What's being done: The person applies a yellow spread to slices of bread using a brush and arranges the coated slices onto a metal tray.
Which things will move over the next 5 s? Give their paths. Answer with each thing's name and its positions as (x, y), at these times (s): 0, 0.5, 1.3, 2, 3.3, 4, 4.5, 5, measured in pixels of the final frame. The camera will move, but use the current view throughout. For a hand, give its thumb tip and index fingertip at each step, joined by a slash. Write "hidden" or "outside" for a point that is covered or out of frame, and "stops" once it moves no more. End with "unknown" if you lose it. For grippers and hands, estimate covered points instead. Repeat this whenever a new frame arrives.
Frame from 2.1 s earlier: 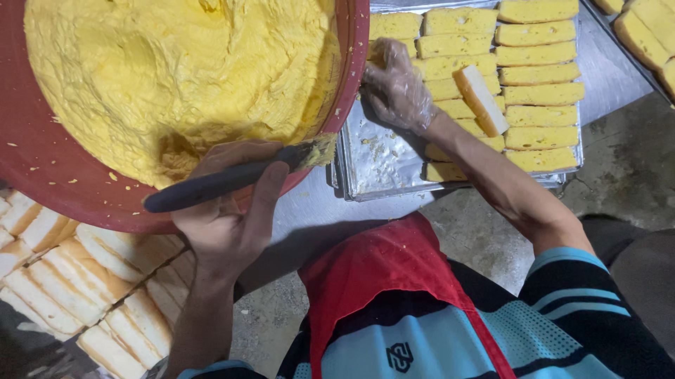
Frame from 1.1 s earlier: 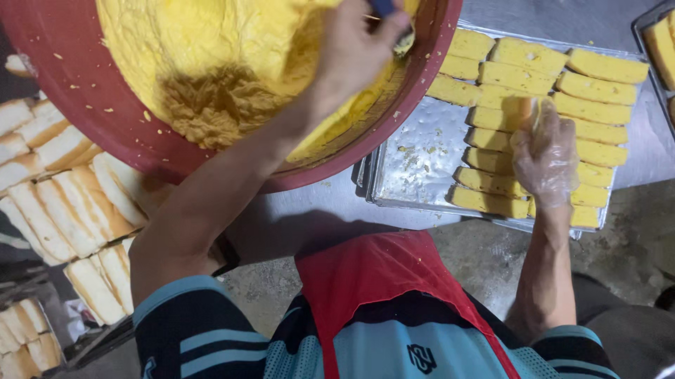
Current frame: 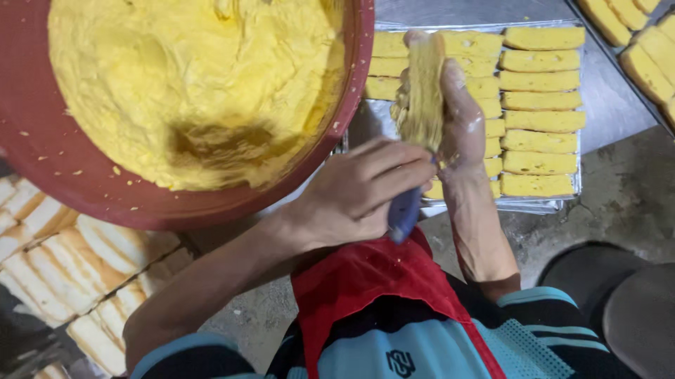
blue-handled brush: (412, 179) (334, 21) (391, 131) (308, 59) (430, 59) (379, 78) (396, 50) (406, 15)
bread slice: (425, 93) (463, 116) (427, 74) (435, 85) (461, 89) (452, 66) (432, 90) (433, 98)
left hand: (420, 171)/(436, 154) (349, 11)/(343, 8) (405, 147)/(416, 125) (332, 76)/(326, 70) (441, 69)/(454, 52) (394, 93)/(395, 82) (411, 77)/(408, 69) outside/(387, 0)
right hand: (461, 63)/(419, 46) (507, 94)/(465, 84) (474, 28)/(428, 15) (519, 63)/(449, 55) (486, 67)/(443, 57) (489, 35)/(450, 26) (468, 56)/(429, 51) (473, 67)/(432, 62)

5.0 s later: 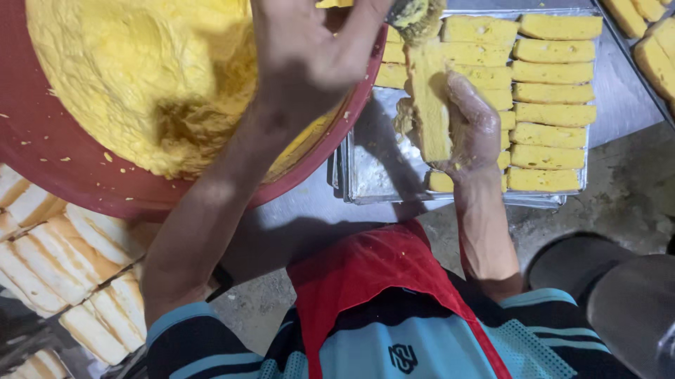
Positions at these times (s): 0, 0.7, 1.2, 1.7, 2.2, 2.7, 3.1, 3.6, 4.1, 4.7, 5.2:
blue-handled brush: (403, 11) (213, 155) (122, 232) (40, 378) outside outside outside outside (48, 367) (45, 242) (298, 27)
bread slice: (429, 100) (383, 100) (333, 150) stops
bread slice: hidden hidden hidden hidden hidden hidden (145, 202) (132, 210) (488, 58) (488, 71) (539, 112)
bread slice: hidden hidden hidden hidden hidden hidden (145, 227) (131, 237) (449, 88) (467, 93) (479, 113)
bread slice: hidden hidden hidden hidden hidden hidden (160, 222) (148, 234) (437, 84) (453, 99) (471, 120)
left hand: outside (254, 144)/(234, 126) (157, 217)/(144, 213) outside/(39, 371) outside outside outside outside outside/(36, 366) (36, 242)/(40, 225) (316, 27)/(301, 29)
right hand: (468, 66)/(425, 58) (374, 106)/(359, 88) (446, 57)/(470, 13) unknown

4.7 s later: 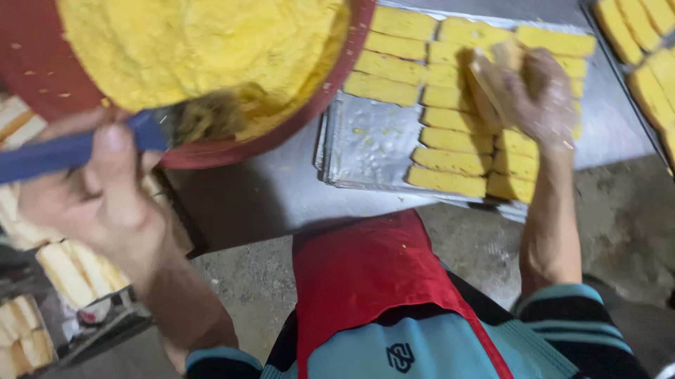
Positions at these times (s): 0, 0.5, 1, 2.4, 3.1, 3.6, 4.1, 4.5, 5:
blue-handled brush: (116, 139) (355, 0) (337, 19) (359, 8) (434, 142) (426, 48) (375, 34) (344, 26) outside
bread slice: (517, 74) (565, 108) (458, 98) (503, 106) (467, 59) (448, 69) (475, 108) (497, 102) (433, 94)
bread slice: (500, 82) (516, 91) stops
bread slice: (484, 89) (505, 99) stops
left hand: (112, 133)/(112, 126) (372, 1)/(356, 3) (347, 25)/(354, 14) outside (435, 144)/(453, 127) (432, 85)/(441, 76) unknown
right hand: (512, 72)/(520, 69) (603, 97)/(570, 83) (495, 72)/(464, 57) (529, 85)/(490, 65) (500, 36)/(470, 21) (481, 59)/(454, 45) (507, 80)/(461, 73) (514, 90)/(503, 61) (475, 71)/(446, 41)

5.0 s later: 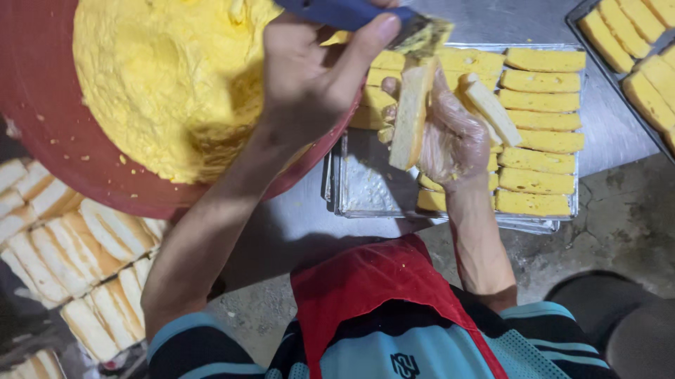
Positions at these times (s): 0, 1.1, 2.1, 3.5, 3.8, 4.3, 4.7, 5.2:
blue-handled brush: (364, 18) (414, 21) hidden (420, 25) (397, 29) (259, 178) (242, 185) (146, 175)
bread slice: (411, 112) (428, 93) (462, 126) (438, 105) (430, 115) (451, 113) (360, 137) (365, 136)
bread slice: (493, 111) (493, 111) (493, 111) (493, 111) (493, 111) (493, 111) (493, 111) (466, 90)
left hand: (388, 34)/(390, 36) (411, 40)/(408, 39) unknown
right hand: (448, 87)/(417, 60) (460, 69)/(426, 52) (449, 103)/(435, 71) (451, 91)/(423, 78) (437, 106)/(418, 83) (478, 91)/(451, 78) (359, 140)/(344, 119) (456, 101)/(462, 72)

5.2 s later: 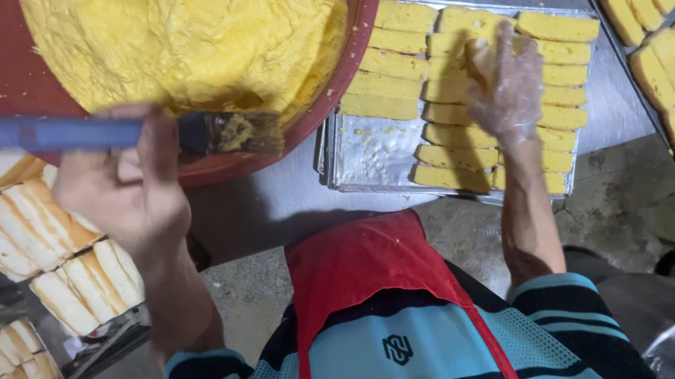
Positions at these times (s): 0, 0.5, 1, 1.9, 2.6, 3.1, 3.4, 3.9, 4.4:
blue-handled brush: (137, 134) outside (378, 26) outside (365, 59) (409, 143) (379, 84) (343, 12) (404, 34)
bread slice: (491, 61) (555, 70) (434, 79) (479, 75) (463, 54) (450, 45) (424, 69) (491, 86) (448, 78)
left hand: (161, 117)/(159, 109) (353, 6)/outside (394, 40)/(393, 14) outside (393, 84)/(395, 61) (416, 124)/(430, 116) unknown
right hand: (475, 75)/(486, 42) (575, 63)/(588, 25) (475, 45)/(441, 24) (506, 58)/(474, 43) (503, 34)/(467, 21) (479, 23)/(445, 4) (450, 42)/(415, 36) (523, 76)/(505, 50) (486, 62)/(457, 41)

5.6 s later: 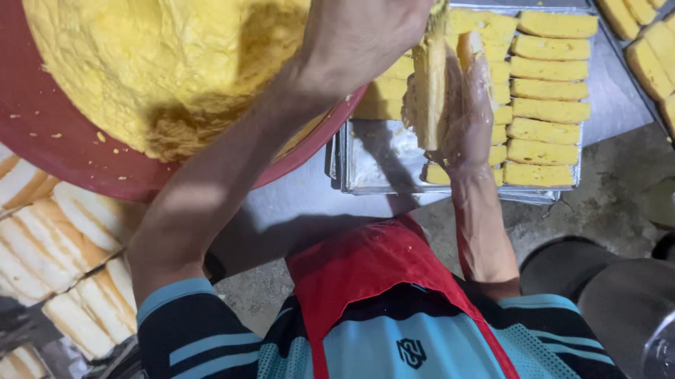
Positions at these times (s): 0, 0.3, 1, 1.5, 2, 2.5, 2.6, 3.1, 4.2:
blue-handled brush: hidden hidden (262, 177) (197, 182) (237, 103) (273, 32) (282, 14) (393, 88) hidden
bread slice: (430, 89) (436, 90) (362, 130) (381, 137) stops
bread slice: (472, 58) (472, 58) (472, 58) (472, 58) (513, 66) (506, 74) (486, 81) (426, 85) (465, 90)
right hand: (496, 60)/(440, 41) (472, 72)/(452, 41) (363, 144)/(340, 115) (408, 135)/(433, 77) (508, 78)/(529, 38) (544, 70)/(516, 44) (521, 69)/(489, 45) (458, 60)/(425, 40) (504, 69)/(463, 48)

